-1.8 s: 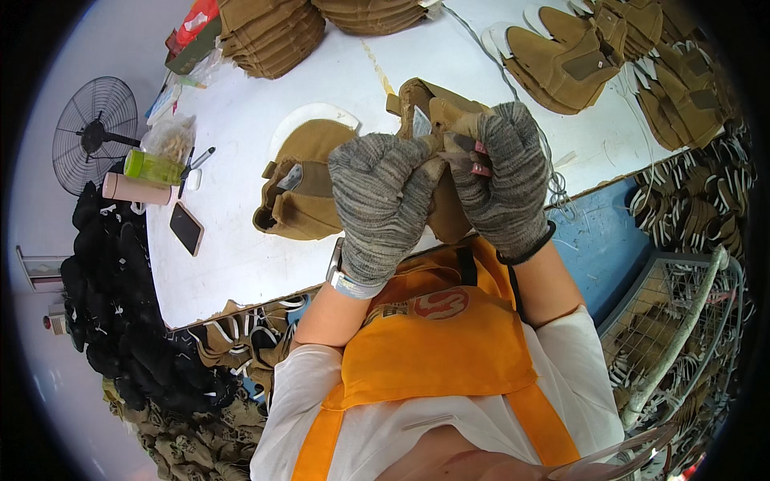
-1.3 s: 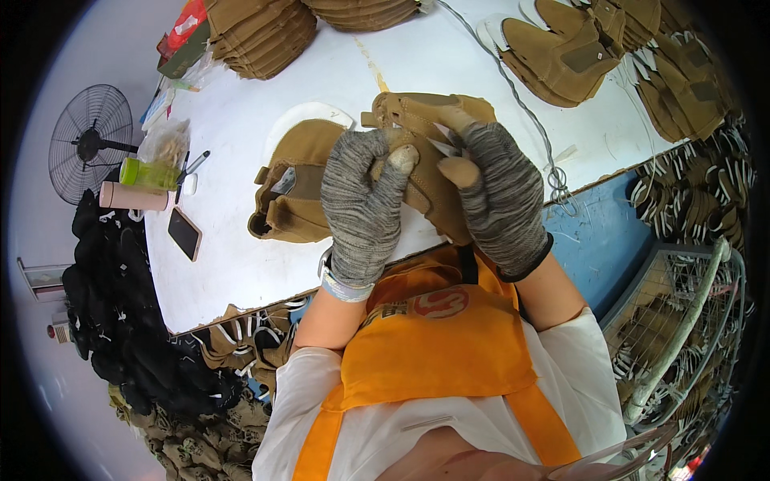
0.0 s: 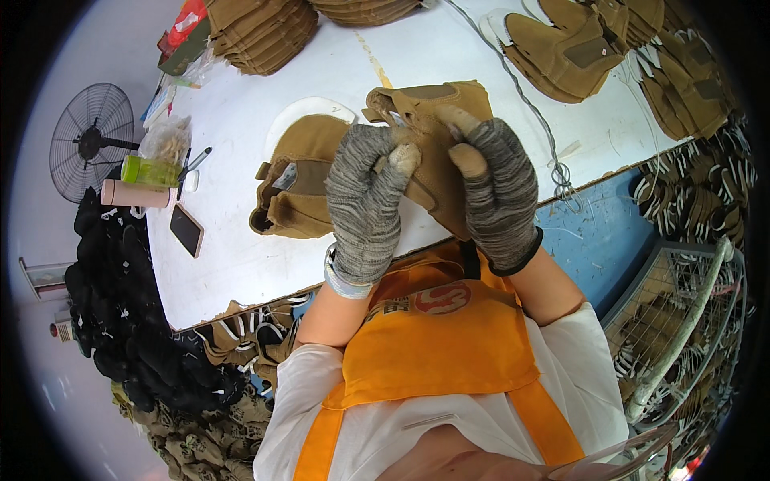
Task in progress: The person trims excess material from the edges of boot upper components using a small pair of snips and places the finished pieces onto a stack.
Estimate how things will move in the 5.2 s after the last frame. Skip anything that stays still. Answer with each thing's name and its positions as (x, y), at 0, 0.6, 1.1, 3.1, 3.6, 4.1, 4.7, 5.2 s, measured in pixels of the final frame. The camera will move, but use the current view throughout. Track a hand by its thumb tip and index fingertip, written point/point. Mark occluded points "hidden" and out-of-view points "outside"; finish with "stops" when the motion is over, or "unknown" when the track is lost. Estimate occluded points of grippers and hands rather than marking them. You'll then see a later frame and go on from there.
small metal thread snips: (464, 149) (510, 103) (507, 123) (461, 155) (462, 160) (467, 159) (467, 155) (461, 157)
brown suede boot upper: (433, 144) (401, 84) (416, 94) (435, 124) (433, 120) (436, 118) (445, 114) (435, 115)
left hand: (410, 155)/(405, 141) (444, 146)/(433, 145) (400, 121)/(389, 118) (396, 136)/(422, 130) (398, 128)/(423, 136) (404, 123)/(430, 131) (402, 126)/(422, 138) (408, 118)/(426, 142)
right hand: (439, 164)/(443, 117) (496, 105)/(471, 116) (486, 130)/(458, 120) (438, 174)/(447, 123) (435, 166)/(447, 139) (447, 172)/(454, 139) (449, 168)/(461, 144) (456, 165)/(464, 144)

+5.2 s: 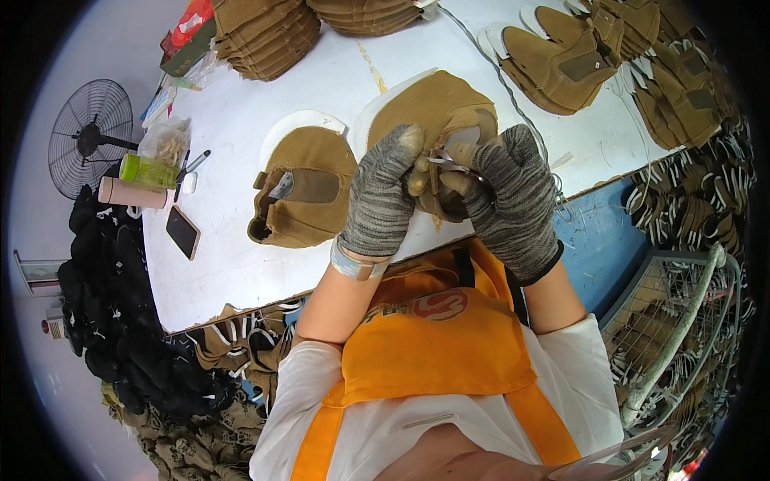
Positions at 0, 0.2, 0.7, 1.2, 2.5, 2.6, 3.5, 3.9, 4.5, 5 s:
small metal thread snips: (457, 167) (463, 170) (467, 167) (502, 172) (574, 107) (561, 116) (576, 127) (563, 137) (536, 157) (534, 167)
brown suede boot upper: (433, 126) (432, 126) (439, 130) (447, 134) (473, 128) (460, 128) (467, 112) (426, 131) (439, 173) (429, 192)
left hand: (408, 129)/(424, 152) (408, 128)/(421, 155) (421, 130)/(431, 159) (426, 120)/(439, 153) (431, 160)/(446, 139) (417, 135)/(446, 119) (462, 162)/(449, 122) (351, 135)/(385, 109) (351, 152)/(395, 124) (353, 161)/(386, 135)
right hand: (452, 175)/(460, 155) (458, 176)/(466, 155) (467, 178)/(474, 155) (473, 175)/(485, 153) (562, 121)/(546, 104) (556, 122)/(540, 109) (530, 141)/(532, 117) (508, 233)/(512, 177) (498, 192)/(506, 116) (504, 158)/(512, 135)

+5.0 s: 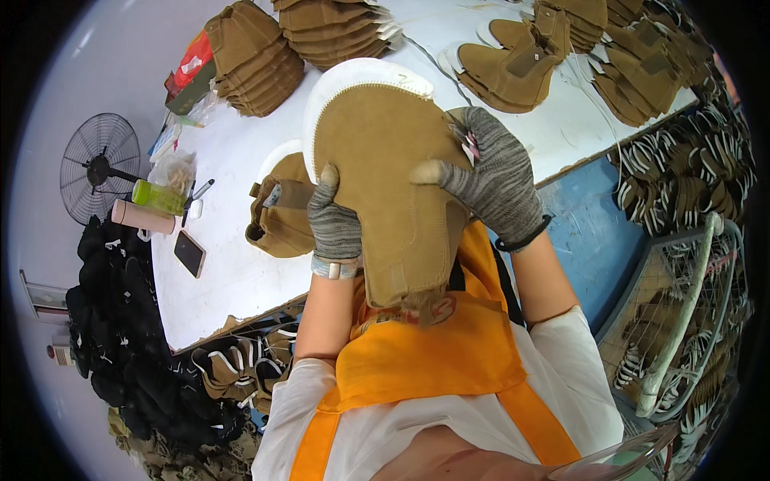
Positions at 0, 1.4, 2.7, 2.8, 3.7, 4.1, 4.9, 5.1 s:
small metal thread snips: (469, 146) hidden (351, 161) (350, 152) (287, 13) outside (510, 182) (515, 147)
brown suede boot upper: (387, 183) (252, 196) (296, 196) (287, 193) stops
brown suede boot upper: (241, 36) (241, 36) (241, 36) (241, 36) (208, 4) (223, 7) (413, 131) (416, 124)
left hand: (328, 168)/(356, 148) (214, 215)/(229, 187) (259, 205)/(244, 193) (241, 201)/(231, 189) (304, 232)/(260, 208) (286, 243)/(237, 221) (386, 128)/(384, 110) (386, 135)/(390, 119)
right hand: (435, 139)/(449, 126) (354, 142)/(341, 143) (344, 162)/(358, 159) (345, 154)/(358, 151) outside outside (483, 184)/(492, 167) (500, 175)/(502, 162)

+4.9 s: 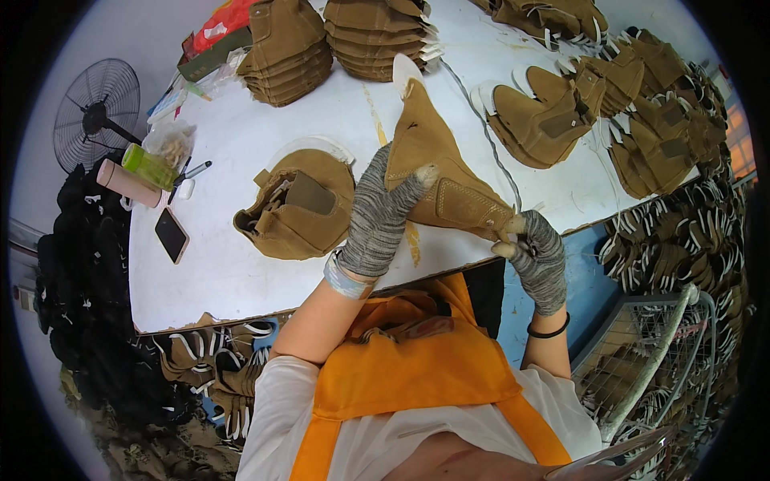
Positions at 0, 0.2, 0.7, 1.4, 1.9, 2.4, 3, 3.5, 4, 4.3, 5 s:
small metal thread snips: (525, 244) (538, 211) hidden hidden (499, 243) (501, 240) (535, 208) (527, 206) (542, 213) hidden hidden
brown suede boot upper: (439, 168) (445, 161) (431, 158) (414, 137) (425, 137) (428, 149) (437, 174) (447, 173) (444, 172) (426, 196) (421, 184)
left hand: (427, 170)/(423, 145) (423, 175)/(425, 154) (399, 170)/(407, 148) (384, 161)/(384, 130) (361, 142)/(379, 132) (370, 141)/(387, 136) (363, 156)/(405, 142) (387, 176)/(408, 147) (386, 179)/(403, 147) (357, 183)/(389, 171) (402, 178)/(434, 174)
right hand: (500, 241)/(511, 225) (518, 236)/(521, 222) (500, 221)/(508, 192) (534, 202)/(516, 217) (468, 233)/(468, 233) (468, 238)/(468, 222) (532, 212)/(513, 185) (505, 193)/(519, 161) (514, 199)/(527, 181) (488, 227)/(493, 214) (568, 246)/(591, 232)

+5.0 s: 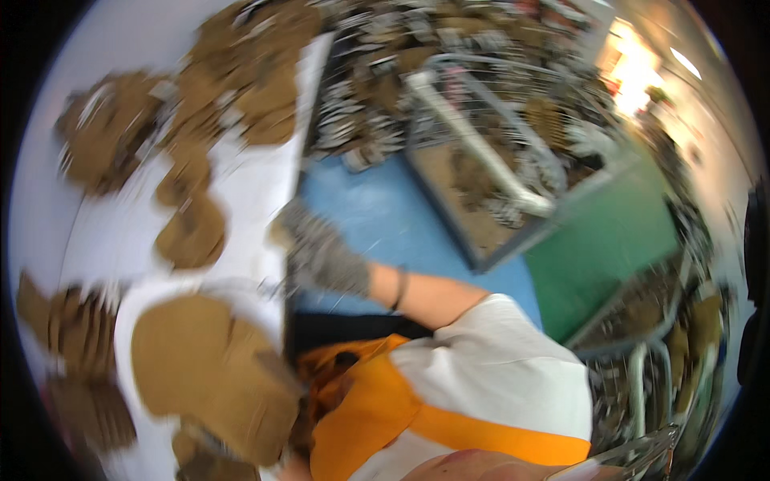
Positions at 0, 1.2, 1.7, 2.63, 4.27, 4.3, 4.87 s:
small metal thread snips: hidden (233, 292) (217, 296) (232, 277) (161, 427) (163, 429) hidden
brown suede boot upper: (211, 367) (202, 367) (189, 358) (195, 337) outside outside (213, 475)
left hand: (196, 390)/(203, 355) (183, 400)/(181, 364) (190, 397)/(182, 371) (195, 390)/(187, 366) outside outside outside
right hand: (286, 260)/(279, 231) (225, 298)/(217, 322) (206, 311)/(204, 325) (220, 283)/(218, 292) (161, 438)/(175, 438) (162, 438)/(176, 437) (194, 419)/(201, 405)

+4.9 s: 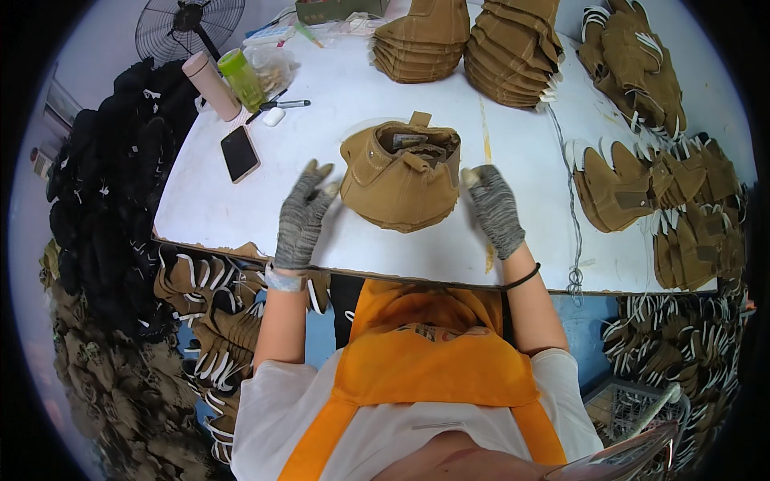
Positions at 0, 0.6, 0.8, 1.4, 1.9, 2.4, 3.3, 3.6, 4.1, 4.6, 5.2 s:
brown suede boot upper: (427, 26) (427, 26) (427, 26) (428, 20) outside (537, 166) (520, 213) (525, 228) (526, 206) (535, 196) (531, 193)
left hand: (336, 187)/(327, 164) (380, 156)/(385, 151) (381, 160)/(379, 149) (387, 167)/(384, 158) (381, 164)/(377, 152) (484, 187)/(517, 184) (496, 194)/(525, 198) (500, 201)/(521, 206) (511, 196)/(518, 180) (538, 211)/(537, 192) (542, 193)/(541, 183)
right hand: (464, 172)/(470, 180) (419, 138)/(412, 144) (445, 72)/(441, 65) outside outside (590, 158)/(599, 157) (598, 215)/(591, 208) (607, 208)/(594, 220) (612, 223)/(602, 217) (596, 232)/(599, 230) (610, 233)/(619, 225)

